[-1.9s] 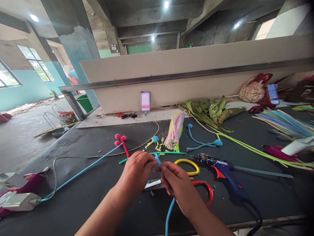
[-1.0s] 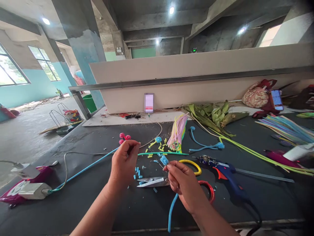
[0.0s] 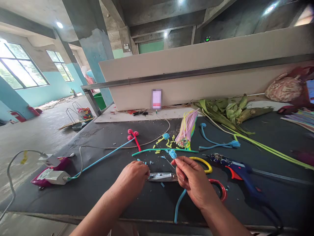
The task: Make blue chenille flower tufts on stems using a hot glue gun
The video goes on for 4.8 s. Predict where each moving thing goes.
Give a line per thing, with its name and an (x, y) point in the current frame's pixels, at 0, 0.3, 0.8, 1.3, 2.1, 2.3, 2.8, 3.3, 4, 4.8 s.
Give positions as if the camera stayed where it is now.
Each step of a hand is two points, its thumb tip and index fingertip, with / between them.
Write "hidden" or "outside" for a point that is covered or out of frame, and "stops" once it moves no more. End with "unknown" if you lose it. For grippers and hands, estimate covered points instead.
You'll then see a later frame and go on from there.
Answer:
blue chenille stem with tuft: (173, 155) (173, 157) (175, 156) (173, 155) (173, 156) (172, 157) (170, 158) (169, 158) (164, 165) (160, 172)
left hand: (144, 175)/(147, 179) (145, 176)/(148, 183) (138, 158)/(140, 157) (141, 162)/(148, 163) (150, 155)/(149, 158) (151, 156)/(156, 154) (149, 155)/(149, 161) (146, 162)/(150, 163) (153, 157)/(150, 157) (161, 167)/(158, 168)
right hand: (175, 158)/(174, 165) (176, 159)/(174, 166) (176, 159)/(175, 165) (176, 158)/(174, 163) (176, 159)/(174, 165) (174, 160)/(172, 167) (173, 161)/(170, 168) (171, 161)/(168, 168) (168, 172)/(168, 181) (166, 177)/(165, 187)

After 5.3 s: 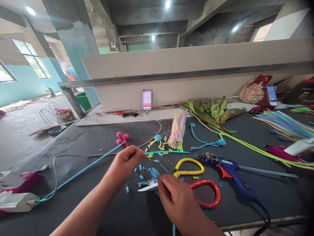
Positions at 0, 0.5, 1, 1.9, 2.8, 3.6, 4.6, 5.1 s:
blue chenille stem with tuft: (155, 174) (172, 157) (172, 158) (150, 158) (156, 161) (154, 164) (152, 156) (145, 150)
blue hot glue gun: (230, 170) (230, 170) (230, 170) (230, 170) (230, 170) (230, 170) (232, 174) (237, 175)
left hand: (144, 153)/(144, 160) (132, 145)/(133, 145) (137, 147)/(134, 156) (154, 163)/(156, 169) (156, 167)/(149, 173) (155, 168)/(151, 171) (151, 165)/(146, 166) (145, 155)/(141, 160)
right hand: (162, 183)/(161, 194) (174, 161)/(173, 168) (174, 162)/(173, 169) (159, 172)/(157, 174) (165, 155)/(164, 153) (156, 160)/(158, 159) (234, 178)/(240, 174) (238, 177)/(235, 179)

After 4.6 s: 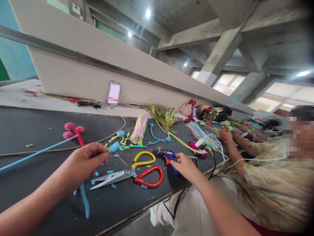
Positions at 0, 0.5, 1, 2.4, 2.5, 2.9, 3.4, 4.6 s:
blue chenille stem with tuft: (113, 148) (107, 141) (107, 141) (113, 143) (114, 143) (115, 143) (109, 145) (107, 139)
blue hot glue gun: (171, 159) (174, 158) (154, 154) (144, 160) (146, 159) (147, 161) (143, 161) (140, 157)
left hand: (112, 156)/(105, 158) (107, 146)/(101, 152) (105, 147)/(100, 150) (106, 150)/(103, 153) (106, 151)/(103, 154) (110, 149)/(105, 156) (107, 149)/(101, 157) (106, 145)/(100, 155)
right hand: (172, 161)/(174, 158) (174, 159)/(172, 161) (156, 158)/(151, 155) (142, 170)/(144, 154) (142, 168)/(144, 153) (143, 169)/(146, 154) (141, 174)/(144, 154) (138, 165)/(140, 151)

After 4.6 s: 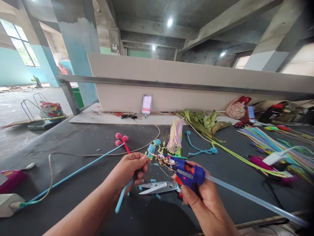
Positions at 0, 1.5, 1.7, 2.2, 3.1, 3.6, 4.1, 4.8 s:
blue chenille stem with tuft: (151, 150) (152, 149) (150, 148) (148, 149) (137, 142) (142, 143) (144, 146) (149, 151)
blue hot glue gun: (187, 174) (226, 173) (225, 172) (223, 175) stops
left hand: (150, 156)/(146, 165) (155, 157)/(149, 164) (153, 156)/(146, 162) (149, 156)/(144, 163) (138, 147)/(132, 151) (141, 149)/(136, 152) (145, 151)/(141, 156) (141, 158)/(142, 160)
right hand: (186, 182)/(185, 165) (221, 169)/(219, 172) (221, 167)/(221, 176) (212, 153)/(216, 159) (142, 172)/(140, 173) (150, 167)/(145, 168) (152, 161)/(151, 162) (158, 152)/(155, 157)

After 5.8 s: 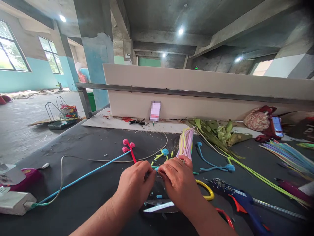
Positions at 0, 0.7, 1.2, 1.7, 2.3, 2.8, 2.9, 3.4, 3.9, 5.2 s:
blue chenille stem with tuft: (156, 169) (156, 165) (158, 166) (156, 167) (155, 152) (173, 153) (174, 155) (206, 146) (201, 174) (193, 183)
left hand: (152, 172)/(150, 179) (150, 166)/(146, 174) (153, 168)/(151, 173) (154, 169)/(155, 174) (153, 159)/(148, 165) (168, 164)/(168, 168) (173, 164)/(172, 168) (182, 191)/(185, 195) outside (175, 194)/(175, 191)
right hand: (163, 170)/(159, 174) (160, 166)/(156, 158) (159, 169)/(158, 163) (160, 170)/(157, 167) (160, 164)/(159, 164) (171, 160)/(173, 163) (174, 159)/(176, 161) (203, 154)/(207, 159) (205, 182)/(211, 189) (197, 189)/(201, 198)

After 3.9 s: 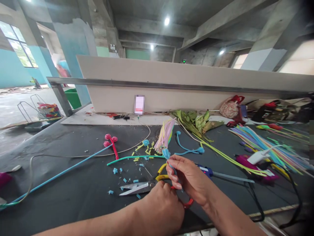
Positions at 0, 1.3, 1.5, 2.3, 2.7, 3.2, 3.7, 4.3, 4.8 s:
blue chenille stem with tuft: (166, 155) (159, 163) (153, 164) (148, 169) (147, 169) (146, 169) (148, 170) (148, 172) (146, 172)
left hand: (176, 215)/(173, 211) (144, 174)/(145, 172) (145, 170)/(146, 165) (143, 168)/(145, 170) (145, 171)/(143, 170) (146, 171)/(144, 164) (147, 170)/(146, 166) (148, 168)/(151, 166) (143, 161)/(149, 164)
right hand: (168, 160)/(173, 166) (160, 167)/(164, 173) (153, 168)/(158, 173) (147, 175)/(151, 177) (147, 175)/(150, 177) (147, 172)/(150, 174) (148, 172)/(151, 176) (148, 169)/(150, 178) (149, 170)/(149, 177)

